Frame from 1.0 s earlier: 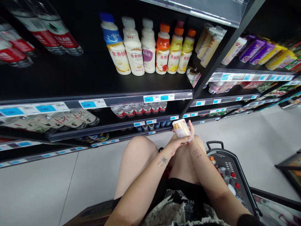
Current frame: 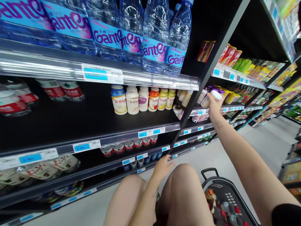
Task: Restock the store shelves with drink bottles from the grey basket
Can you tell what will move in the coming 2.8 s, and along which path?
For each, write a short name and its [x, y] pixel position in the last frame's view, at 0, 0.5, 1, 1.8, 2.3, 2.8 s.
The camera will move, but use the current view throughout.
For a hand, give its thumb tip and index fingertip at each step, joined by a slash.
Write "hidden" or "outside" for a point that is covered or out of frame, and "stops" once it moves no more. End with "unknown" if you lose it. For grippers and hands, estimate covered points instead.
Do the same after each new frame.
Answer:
pale porridge cup with white lid: [211, 98] [200, 98] stops
left hand: [173, 161]/[171, 157] [170, 163]/[169, 160] [172, 163]/[171, 161] [197, 183]/[197, 176] [198, 180]/[199, 176] [200, 178]/[200, 174]
right hand: [208, 94]/[218, 95] [199, 94]/[203, 93] [203, 90]/[201, 93] outside outside outside

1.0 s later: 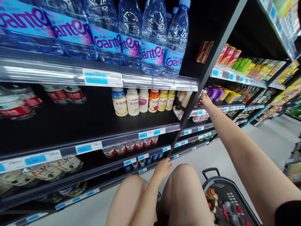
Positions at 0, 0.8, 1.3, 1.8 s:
left hand: [172, 164]/[172, 162] [198, 184]/[198, 177] [199, 181]/[200, 176] [201, 179]/[201, 174]
right hand: [203, 91]/[200, 94] outside outside outside

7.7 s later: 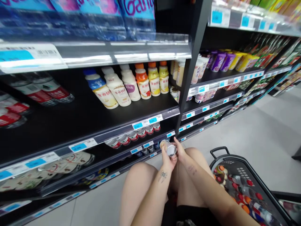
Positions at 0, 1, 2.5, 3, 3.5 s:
pale porridge cup with white lid: [168, 148] [218, 66] [206, 74] stops
left hand: [166, 143]/[174, 146] [169, 138]/[173, 146] [178, 150]/[173, 149] [199, 165]/[196, 154] [204, 172]/[204, 162]
right hand: [172, 136]/[169, 141] [217, 60]/[228, 60] unknown

